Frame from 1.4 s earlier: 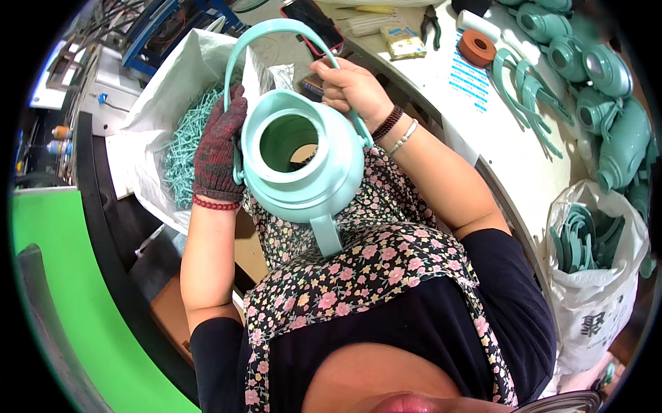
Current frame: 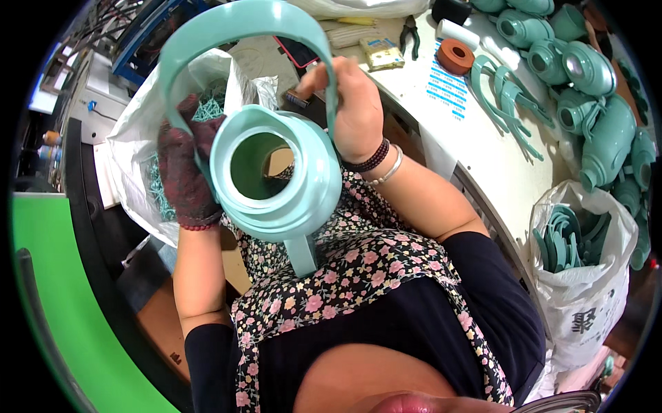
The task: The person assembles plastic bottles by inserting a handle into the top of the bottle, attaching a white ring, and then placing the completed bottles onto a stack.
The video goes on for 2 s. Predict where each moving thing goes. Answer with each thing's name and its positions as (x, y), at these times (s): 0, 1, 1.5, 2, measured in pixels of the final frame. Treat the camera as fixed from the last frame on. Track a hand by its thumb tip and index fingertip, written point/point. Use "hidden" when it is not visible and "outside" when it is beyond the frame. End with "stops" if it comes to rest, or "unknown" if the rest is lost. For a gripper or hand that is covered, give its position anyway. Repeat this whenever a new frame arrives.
mint green plastic bottle with handle: (276, 173) (567, 11) (576, 27) (576, 27)
left hand: (182, 128)/(204, 98) (198, 179)/(190, 172) (231, 194)/(222, 189) (231, 190)/(221, 190)
right hand: (343, 58)/(312, 76) (565, 27)/(547, 16) (444, 15)/(449, 16) (328, 166)/(331, 138)

